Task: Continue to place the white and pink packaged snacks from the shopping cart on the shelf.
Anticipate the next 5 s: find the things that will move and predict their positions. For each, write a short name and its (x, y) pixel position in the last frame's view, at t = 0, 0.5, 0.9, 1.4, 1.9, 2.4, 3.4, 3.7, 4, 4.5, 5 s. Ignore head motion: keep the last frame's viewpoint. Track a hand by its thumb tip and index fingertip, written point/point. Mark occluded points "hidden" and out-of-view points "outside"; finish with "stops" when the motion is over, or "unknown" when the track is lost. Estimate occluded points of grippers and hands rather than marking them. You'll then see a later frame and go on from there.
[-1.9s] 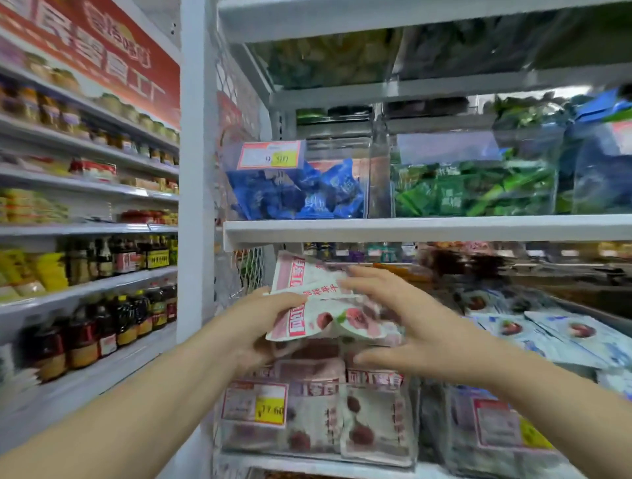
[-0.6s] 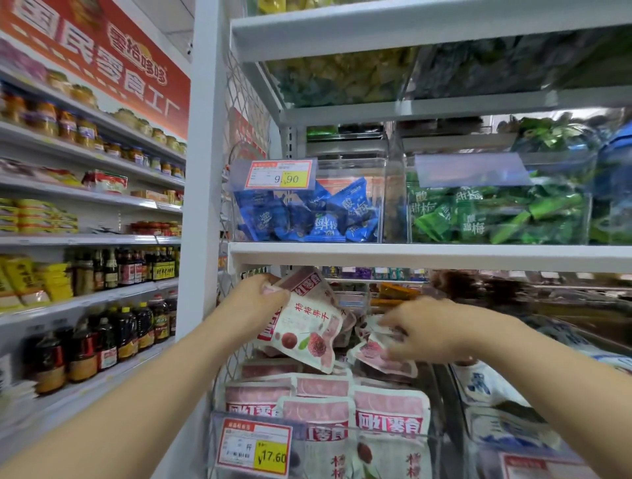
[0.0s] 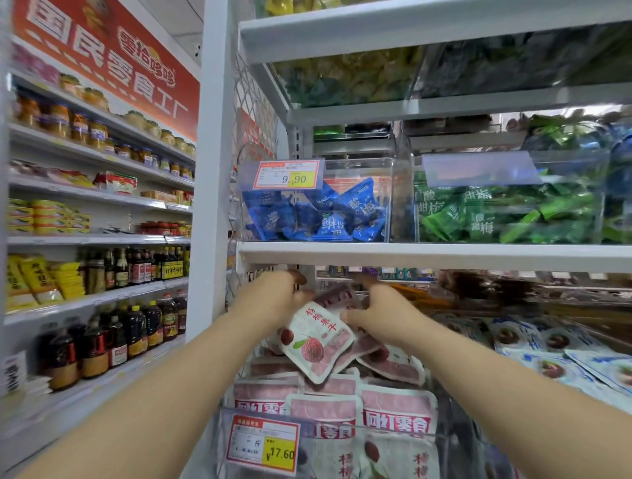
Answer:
bunch of white and pink snack packets: (318, 336) (323, 351) (334, 356) (327, 348) (347, 352) (347, 352) hidden hidden hidden hidden hidden
left hand: (314, 293)/(306, 285) (333, 317)/(325, 302) (318, 361)/(336, 335) (295, 359)/(296, 358) (345, 363)/(353, 333) (343, 360)/(350, 333) unknown
right hand: (344, 316)/(341, 290) (355, 346)/(336, 339) (355, 375)/(348, 353) (336, 369)/(363, 363) (401, 376)/(380, 352) (402, 370)/(388, 361) unknown

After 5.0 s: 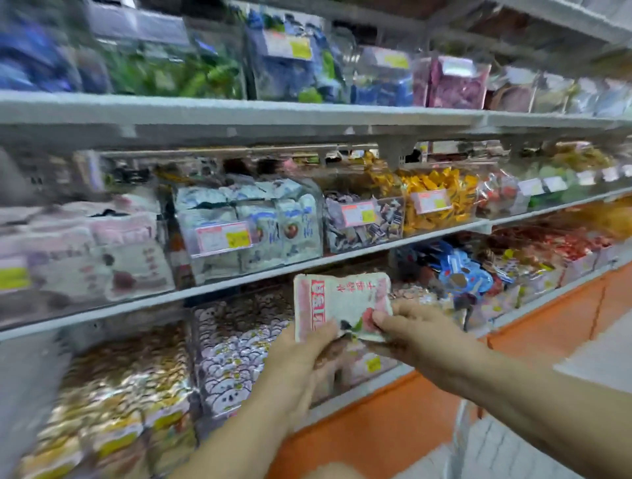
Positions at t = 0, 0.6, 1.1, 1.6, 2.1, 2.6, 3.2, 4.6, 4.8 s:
white and pink snack packet: (342, 306) (59, 260) (38, 192) (32, 203) (33, 220) (41, 229) (49, 231) (58, 260) (54, 250)
left hand: (340, 329)/(340, 317) (106, 269)/(82, 243) (49, 250)/(59, 246) (24, 253)/(29, 224) (10, 258)/(5, 240) (39, 251)/(51, 243) (52, 233)/(69, 227) (60, 254)/(65, 251) (63, 249)/(68, 246)
right hand: (370, 322)/(372, 333) (91, 289)/(82, 248) (53, 226)/(68, 189) (43, 218)/(65, 170) (51, 242)/(62, 202) (54, 235)/(55, 222) (61, 237)/(68, 226) (71, 249)/(77, 249) (78, 232)/(79, 227)

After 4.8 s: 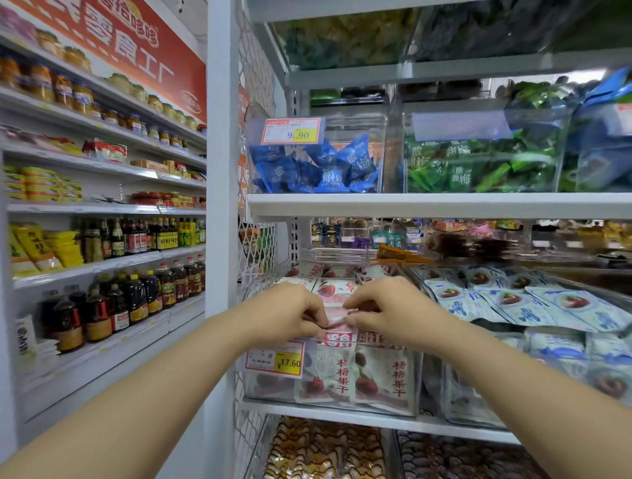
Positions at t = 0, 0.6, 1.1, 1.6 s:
left hand: (326, 334)/(328, 329) (326, 332)/(331, 331) (528, 434)/(542, 434) unknown
right hand: (343, 321)/(339, 312) (393, 323)/(378, 329) outside/(545, 466) unknown

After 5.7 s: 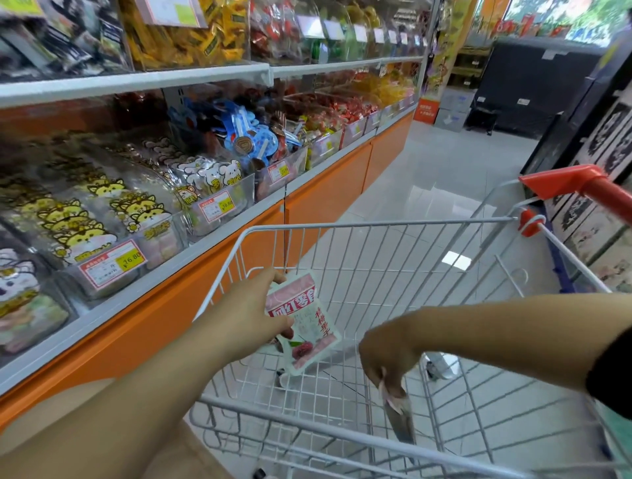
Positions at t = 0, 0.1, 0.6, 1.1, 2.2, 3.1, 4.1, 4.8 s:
white and pink snack packet: (302, 324) (299, 306) (61, 134) hidden hidden hidden hidden hidden
white and pink snack packet: (398, 413) (371, 370) (201, 195) hidden hidden hidden hidden hidden
left hand: (292, 320)/(289, 287) (293, 308)/(289, 278) (72, 158)/outside unknown
right hand: (398, 396)/(389, 392) (369, 346)/(371, 345) (206, 148)/(221, 175) unknown

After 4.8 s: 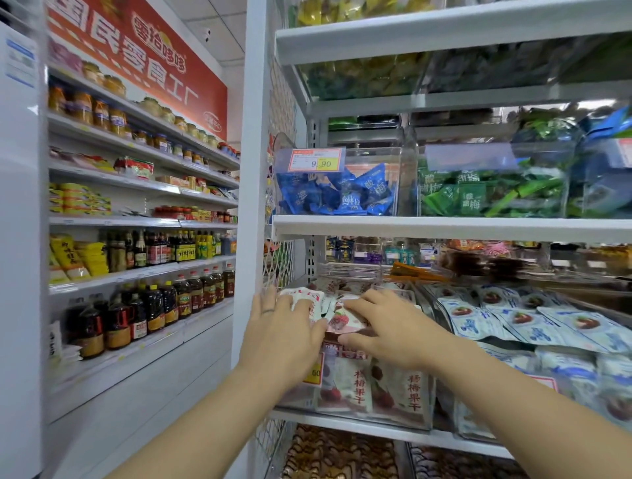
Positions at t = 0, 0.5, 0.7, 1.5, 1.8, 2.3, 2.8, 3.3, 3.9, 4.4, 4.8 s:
white and pink snack packet: (346, 316) (341, 311) (343, 315) (362, 313) (373, 317) (350, 317) (347, 308) (336, 312) (342, 300) stops
white and pink snack packet: (301, 304) (305, 303) (307, 303) (313, 302) (320, 307) (304, 299) (298, 295) stops
left hand: (325, 316)/(310, 299) (337, 320)/(330, 298) (339, 322)/(334, 302) (335, 336)/(344, 309) (336, 343)/(336, 315) (356, 345)/(356, 331) (333, 368)/(344, 322) (325, 357)/(334, 334) (350, 332)/(349, 299) (345, 349)/(341, 321) (344, 346)/(343, 319)
right hand: (336, 340)/(343, 304) (335, 330)/(343, 300) (335, 331)/(344, 303) (392, 343)/(373, 323) (398, 367)/(389, 329) (340, 355)/(343, 318) (325, 335)/(345, 315) (322, 327)/(345, 328) (322, 301)/(311, 296) (312, 288)/(312, 281) (315, 277)/(319, 271)

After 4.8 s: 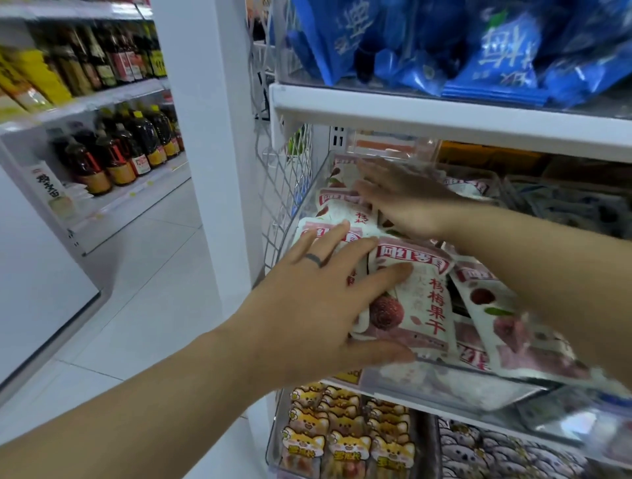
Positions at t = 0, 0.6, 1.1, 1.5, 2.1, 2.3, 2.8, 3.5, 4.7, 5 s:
white and pink snack packet: (513, 324) (513, 324) (513, 324) (513, 324) (517, 321) (516, 322) (499, 323) (485, 294) (491, 289) (501, 300)
left hand: (400, 349)/(394, 271) (401, 353)/(374, 272) (396, 328)/(380, 276) (378, 328)/(382, 279) (509, 374)/(493, 310) (490, 374)/(488, 311) (462, 362)/(479, 316) (388, 338)/(399, 281) (403, 353)/(400, 271) (367, 334)/(346, 271)
right hand: (351, 183)/(355, 160) (402, 247)/(395, 204) (418, 220)/(410, 189) (454, 255)/(453, 223) (444, 209)/(450, 191) (436, 206)/(447, 207) (487, 285)/(458, 264) (527, 327)/(497, 288) (431, 376)/(427, 294) (377, 347)/(392, 294)

